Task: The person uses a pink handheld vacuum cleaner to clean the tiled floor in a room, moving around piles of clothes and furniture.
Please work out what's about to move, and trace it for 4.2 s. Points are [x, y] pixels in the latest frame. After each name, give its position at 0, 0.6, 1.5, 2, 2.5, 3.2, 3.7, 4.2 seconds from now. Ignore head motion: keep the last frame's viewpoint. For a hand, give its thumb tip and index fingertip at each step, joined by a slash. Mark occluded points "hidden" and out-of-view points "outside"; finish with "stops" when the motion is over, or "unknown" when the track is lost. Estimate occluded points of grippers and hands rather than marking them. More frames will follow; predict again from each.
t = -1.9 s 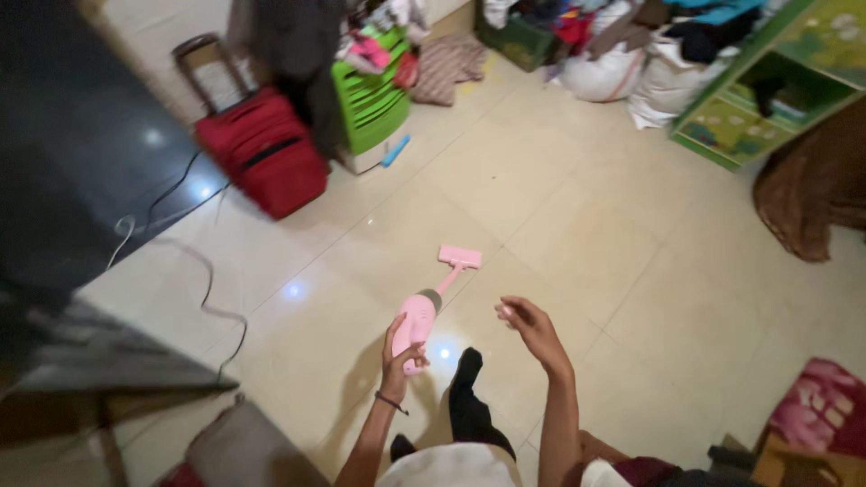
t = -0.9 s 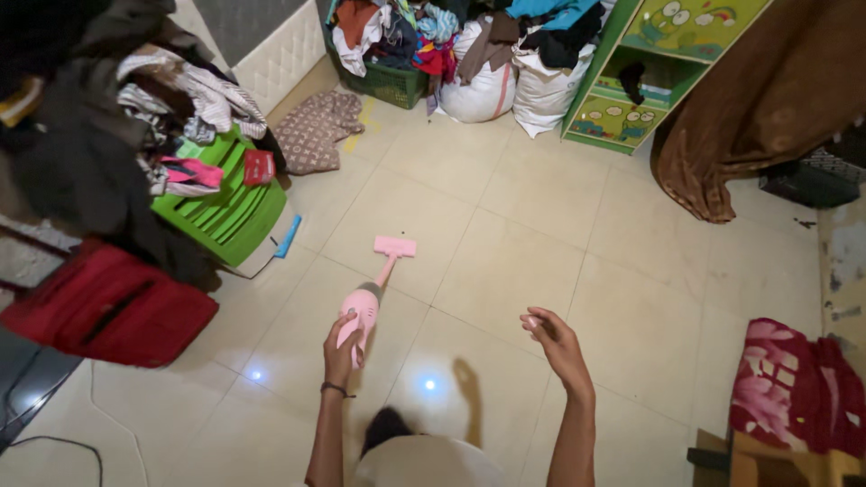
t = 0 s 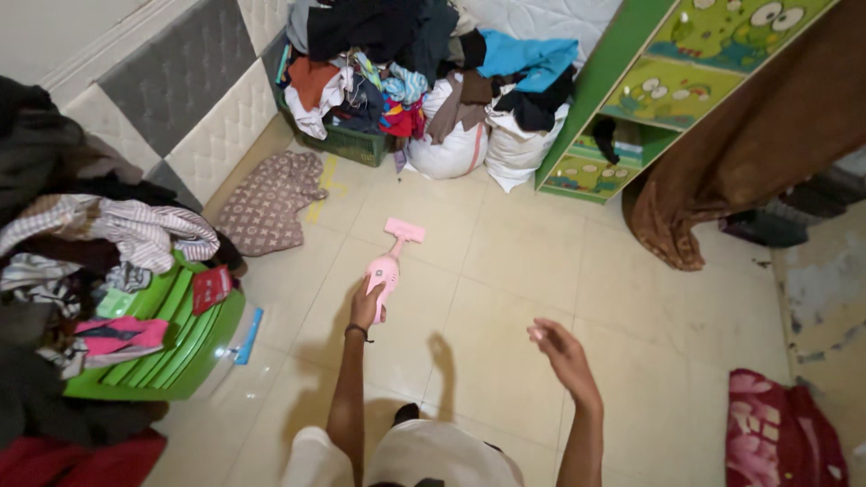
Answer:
pink handheld vacuum cleaner: [386, 268] [387, 302] [354, 383] [319, 431] outside outside [281, 423] [327, 375]
left hand: [384, 284]/[373, 271] [384, 329]/[374, 310] [358, 426]/[345, 399] [321, 486]/[309, 453] outside outside [269, 472]/[262, 442] [317, 413]/[314, 390]
right hand: [539, 332]/[535, 321] [543, 337]/[541, 324] [543, 479]/[539, 462] [445, 453]/[441, 436] outside outside outside/[462, 477] [508, 468]/[506, 457]

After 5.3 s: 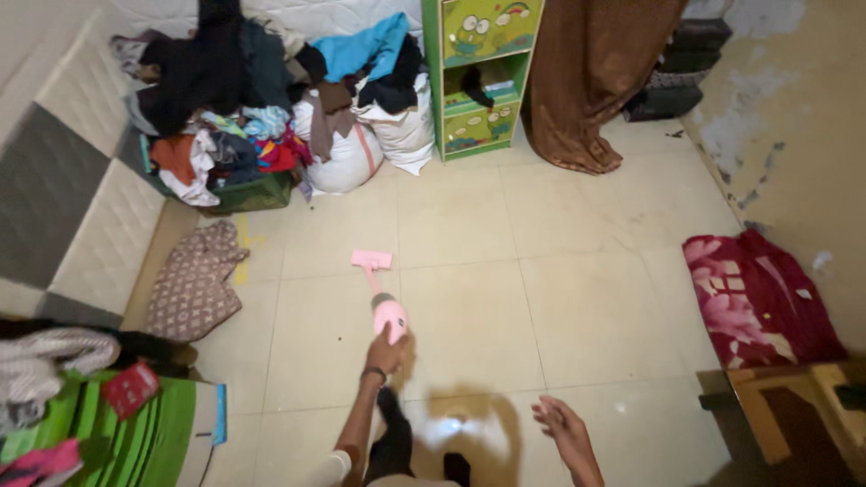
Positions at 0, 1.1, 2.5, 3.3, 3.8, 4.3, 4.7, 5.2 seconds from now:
pink handheld vacuum cleaner: [387, 308] [396, 338] [398, 268] [346, 235] [337, 316] [386, 423] outside outside
left hand: [408, 334]/[387, 319] [377, 362]/[385, 348] [334, 298]/[343, 301] [281, 305]/[285, 301] [301, 351]/[304, 347] [344, 443]/[344, 415] outside outside
right hand: [544, 405]/[539, 395] [391, 386]/[387, 365] [412, 304]/[417, 286] [343, 275]/[347, 260] [326, 366]/[333, 343] [405, 480]/[405, 458] outside outside

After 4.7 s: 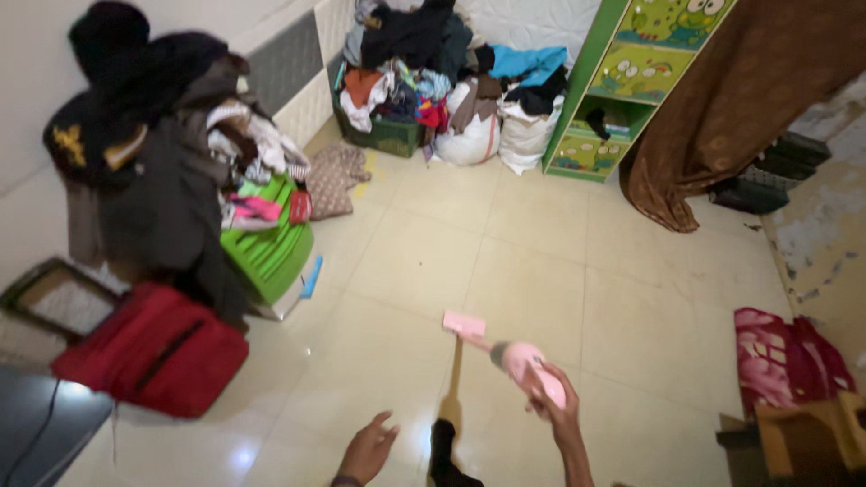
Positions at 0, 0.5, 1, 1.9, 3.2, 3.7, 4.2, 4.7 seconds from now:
pink handheld vacuum cleaner: [514, 357] [478, 386] [509, 467] [470, 368] [499, 177] [529, 183] [556, 139] [576, 133]
left hand: [399, 428]/[391, 413] outside/[352, 478] outside [356, 467]/[347, 454] [399, 217]/[395, 210] [489, 173]/[490, 169] [477, 159]/[473, 162] [447, 131]/[440, 131]
right hand: [536, 391]/[543, 366] [482, 424]/[486, 408] outside [477, 401]/[479, 388] [496, 196]/[500, 193] [532, 207]/[535, 201] [546, 153]/[552, 151] [575, 146]/[579, 142]

